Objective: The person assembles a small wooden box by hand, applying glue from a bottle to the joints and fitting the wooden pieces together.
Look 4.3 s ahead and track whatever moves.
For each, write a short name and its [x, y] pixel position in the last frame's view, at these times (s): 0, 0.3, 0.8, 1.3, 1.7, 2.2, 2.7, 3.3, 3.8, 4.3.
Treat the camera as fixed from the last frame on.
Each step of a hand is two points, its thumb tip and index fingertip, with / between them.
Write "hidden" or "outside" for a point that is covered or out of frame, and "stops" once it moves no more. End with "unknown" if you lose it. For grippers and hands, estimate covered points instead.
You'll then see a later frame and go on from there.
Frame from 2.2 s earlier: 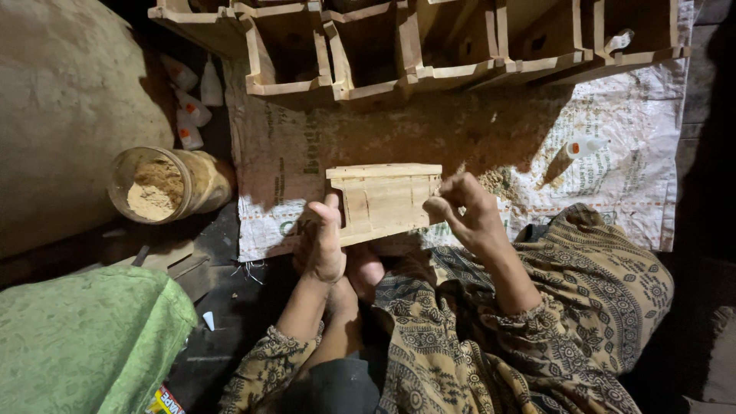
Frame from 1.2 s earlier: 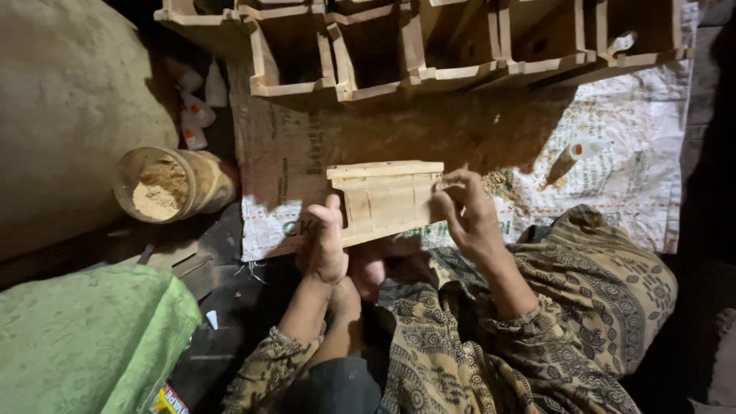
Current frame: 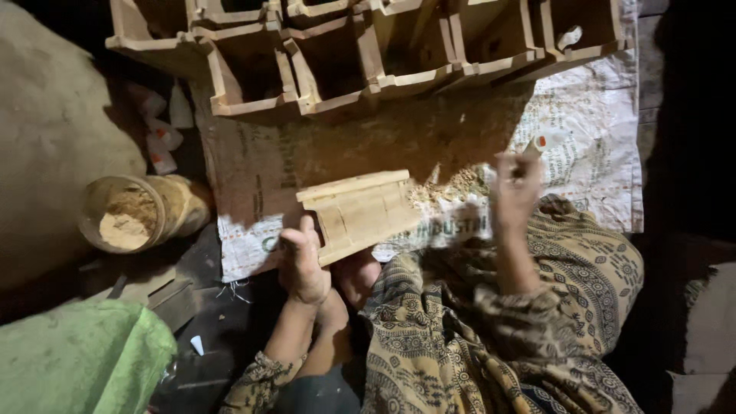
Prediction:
small wooden box: [360, 215] [355, 207] [354, 205] [360, 211] [358, 206] [356, 201] [351, 204] [367, 198] [356, 202] [359, 202]
white glue bottle with orange label: [549, 143] [549, 143] [472, 178] [441, 205] [433, 197] [406, 229] [370, 269] [344, 276] stops
left hand: [300, 233]/[305, 219] [288, 228]/[305, 215] [306, 233]/[291, 213] [309, 229]/[309, 222] [301, 227]/[312, 209] [315, 233]/[297, 213] [283, 231]/[324, 229] [324, 232]/[306, 215] [286, 229]/[314, 208] [299, 222]/[312, 209]
right hand: [494, 156]/[503, 155] [520, 136]/[571, 127] [462, 173]/[465, 169] [421, 204]/[437, 203] [412, 209]/[436, 193] [410, 237]/[419, 208] [389, 272]/[382, 262] [379, 281]/[361, 273] stops

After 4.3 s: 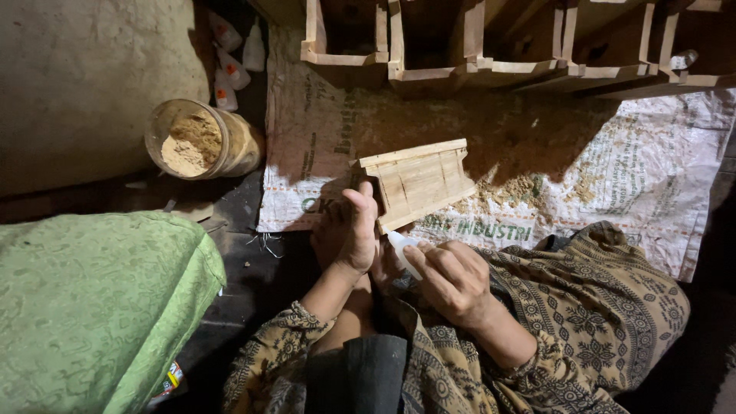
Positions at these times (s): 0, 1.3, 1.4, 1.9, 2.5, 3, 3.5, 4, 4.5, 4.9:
white glue bottle with orange label: [406, 252] [406, 253] [407, 253] [419, 247] [431, 240] [443, 235] [455, 231] [468, 227] [477, 222] [485, 220]
left hand: [356, 189]/[366, 180] [337, 198]/[362, 192] [366, 203]/[353, 195] [371, 201]/[354, 191] [357, 200]/[359, 186] [355, 198]/[358, 186] [353, 194]/[358, 184] [352, 193]/[356, 182] [358, 195]/[357, 180] [355, 193]/[367, 183]
right hand: [424, 264]/[407, 255] [421, 261]/[404, 255] [425, 262]/[410, 256] [434, 260]/[420, 249] [435, 250]/[433, 240] [449, 243]/[446, 233] [458, 235]/[457, 228] [471, 231]/[469, 223] [477, 226]/[476, 219] [486, 224]/[484, 217]

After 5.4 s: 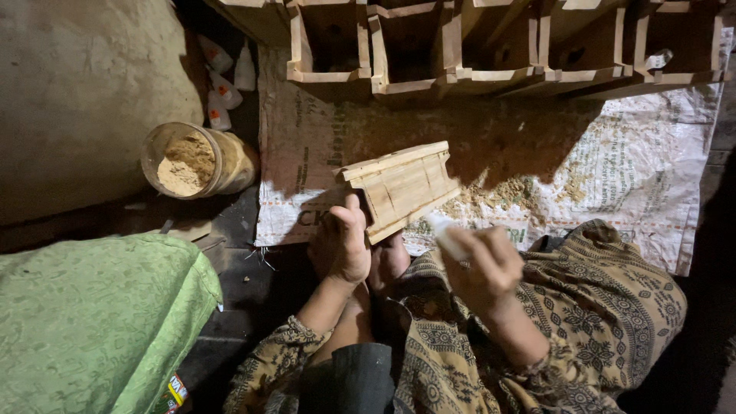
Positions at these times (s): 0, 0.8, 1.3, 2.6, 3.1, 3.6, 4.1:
white glue bottle with orange label: [446, 236] [413, 249] [415, 247] [420, 250] [531, 189] [579, 172] [562, 170]
left hand: [354, 214]/[351, 191] [351, 212]/[355, 206] [356, 211]/[356, 207] [355, 218]/[360, 214] [334, 197]/[349, 192] [338, 196]/[372, 183] [381, 238]/[356, 177]
right hand: [449, 237]/[449, 229] [417, 259]/[414, 251] [419, 259]/[419, 250] [421, 256]/[421, 251] [525, 194]/[536, 186] [572, 171]/[586, 170] [552, 189]/[575, 171]

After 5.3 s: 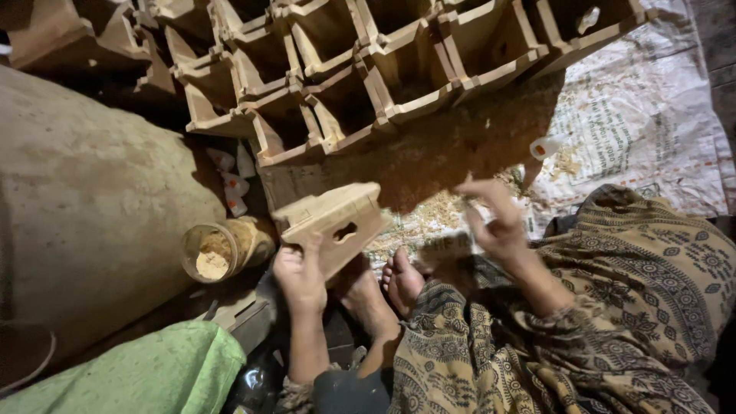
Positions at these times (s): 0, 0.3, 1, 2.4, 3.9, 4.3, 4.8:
small wooden box: [331, 228] [375, 234] [384, 235] [370, 214] [390, 223] stops
left hand: [317, 239]/[309, 246] [337, 231]/[349, 232] [368, 259]/[361, 234] [343, 231]/[340, 222] [360, 240]/[356, 225] [366, 237]/[361, 224] [361, 240]/[358, 225]
right hand: [462, 206]/[456, 190] [415, 240]/[418, 232] [431, 224]/[432, 248] [435, 214]/[430, 210] [428, 222]/[431, 213] [428, 239]/[433, 214] [430, 237]/[434, 211]

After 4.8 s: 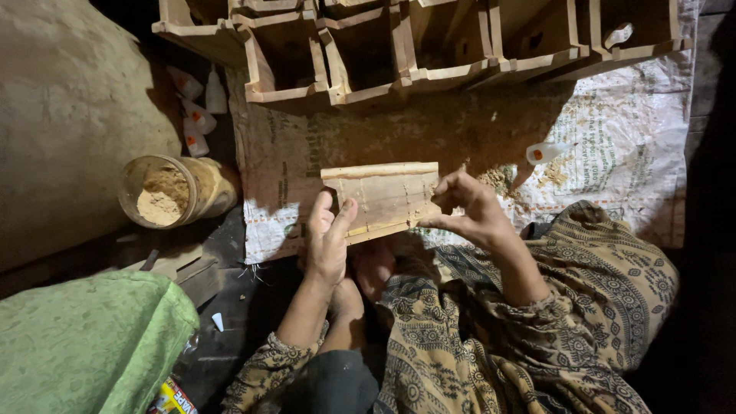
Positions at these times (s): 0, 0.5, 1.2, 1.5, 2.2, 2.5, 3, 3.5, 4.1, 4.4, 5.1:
small wooden box: [382, 201] [380, 201] [375, 199] [384, 201] [360, 190] [360, 189] [372, 186] [378, 193] stops
left hand: [347, 211]/[343, 195] [350, 205]/[345, 186] [345, 207]/[340, 189] [356, 210]/[350, 192] [335, 201]/[334, 190] [322, 202]/[330, 192] [336, 193]/[341, 180] [344, 196]/[351, 187] [340, 199]/[343, 181] [341, 197]/[349, 189] [347, 202]/[349, 188]
right hand: [427, 222]/[436, 195] [431, 219]/[438, 192] [434, 205]/[441, 187] [406, 224]/[430, 190] [507, 163]/[511, 160] [489, 169]/[491, 162] [421, 202]/[422, 201] [392, 221]/[422, 184] [410, 202]/[437, 172] [402, 184]/[420, 174] [379, 223]/[410, 171]

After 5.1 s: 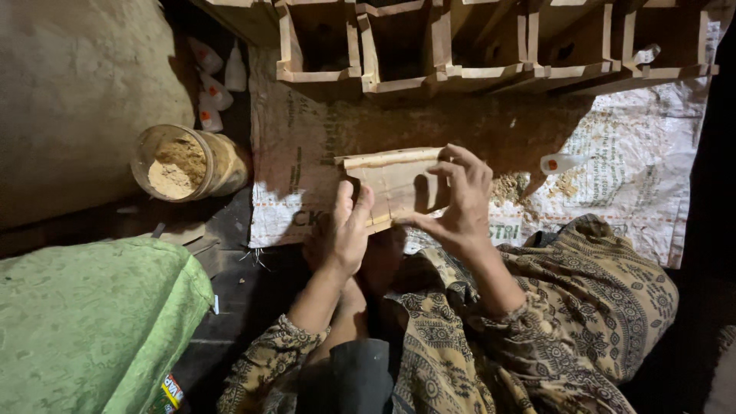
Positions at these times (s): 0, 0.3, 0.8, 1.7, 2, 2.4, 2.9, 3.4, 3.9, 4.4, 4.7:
small wooden box: [398, 186] [392, 185] [393, 184] [380, 176] [382, 170] [397, 173] [398, 170] [406, 171] [411, 185] [413, 189] [404, 171]
left hand: [362, 194]/[363, 180] [358, 186]/[357, 174] [358, 189]/[358, 174] [348, 189]/[343, 170] [386, 215]/[344, 166] [394, 223]/[365, 169] [400, 221]/[371, 166] [393, 226]/[364, 168] [404, 239]/[376, 170] [391, 236]/[372, 175] [400, 226]/[364, 169]
right hand: [397, 216]/[432, 167] [414, 215]/[442, 170] [454, 181]/[464, 170] [514, 162]/[520, 160] [497, 177]/[500, 160] [494, 166]/[497, 165] [392, 226]/[389, 206] [389, 247]/[377, 213] [394, 224]/[414, 168] [384, 221]/[406, 168] [398, 233]/[396, 201]

